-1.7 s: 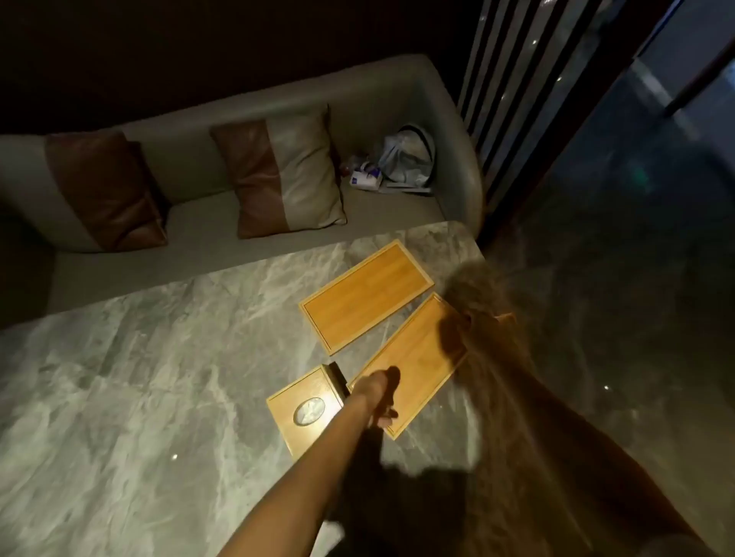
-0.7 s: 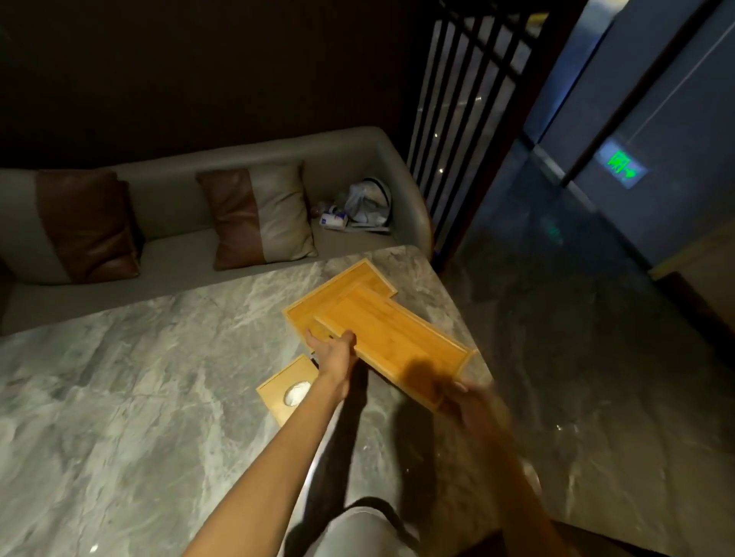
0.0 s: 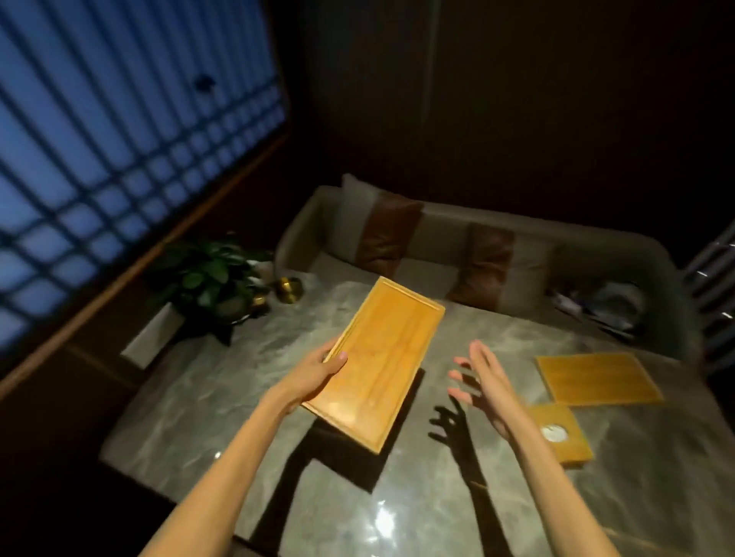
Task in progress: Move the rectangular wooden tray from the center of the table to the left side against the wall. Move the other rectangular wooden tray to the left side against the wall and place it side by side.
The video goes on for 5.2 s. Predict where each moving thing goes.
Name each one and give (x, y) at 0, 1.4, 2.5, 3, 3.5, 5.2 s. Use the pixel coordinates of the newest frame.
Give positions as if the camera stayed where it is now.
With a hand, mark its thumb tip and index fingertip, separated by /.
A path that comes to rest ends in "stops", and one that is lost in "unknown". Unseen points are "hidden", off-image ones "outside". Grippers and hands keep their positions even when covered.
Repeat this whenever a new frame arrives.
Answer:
rectangular wooden tray: (377, 361) (192, 391) (175, 371) stops
left hand: (350, 352)/(354, 335) (146, 426)/(128, 430) (138, 411)/(121, 400) (137, 418)/(122, 402) (198, 393)/(207, 389) (542, 367)/(546, 376)
right hand: (471, 348)/(470, 342) (230, 361)/(237, 352) (199, 357)/(212, 349) (196, 366)/(209, 353) (255, 377)/(259, 374) unknown

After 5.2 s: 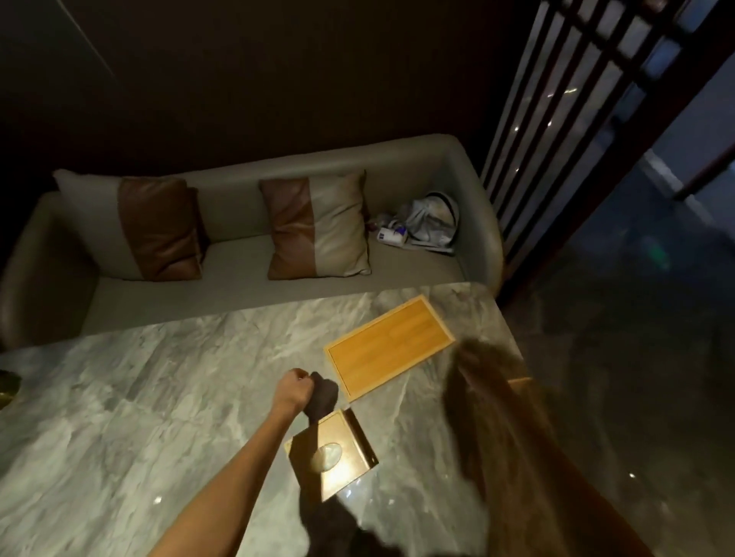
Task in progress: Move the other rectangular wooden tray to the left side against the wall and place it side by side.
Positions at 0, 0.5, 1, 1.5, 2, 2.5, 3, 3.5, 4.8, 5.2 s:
rectangular wooden tray: (389, 346) (398, 347) (369, 354) outside outside outside outside outside outside outside
left hand: (308, 382)/(317, 387) (353, 376)/(349, 377) (294, 348)/(269, 340) outside outside outside outside outside outside outside

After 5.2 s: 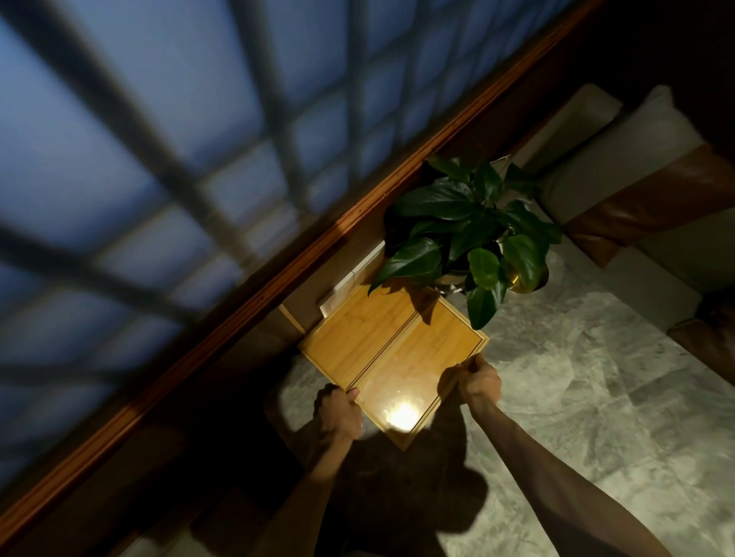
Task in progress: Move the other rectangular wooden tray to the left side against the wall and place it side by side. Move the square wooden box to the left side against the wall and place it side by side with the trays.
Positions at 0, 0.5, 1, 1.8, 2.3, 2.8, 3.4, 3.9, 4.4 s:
left hand: (357, 397)/(352, 405) (375, 420)/(373, 394) (404, 444)/(401, 412) outside outside outside outside outside outside
right hand: (465, 366)/(466, 366) (440, 422)/(456, 393) (472, 445)/(482, 403) outside outside outside outside outside outside

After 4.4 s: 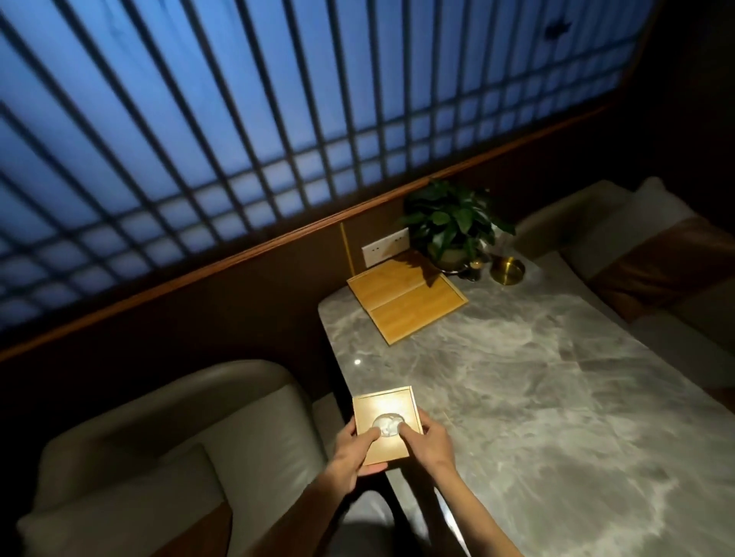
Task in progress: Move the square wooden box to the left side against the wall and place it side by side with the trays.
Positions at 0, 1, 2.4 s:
square wooden tissue box: (388, 425) (356, 343) (346, 315)
left hand: (382, 435)/(377, 420) (325, 323)/(320, 322) (326, 299)/(327, 287)
right hand: (399, 428)/(402, 410) (349, 317)/(347, 327) (324, 307)/(334, 286)

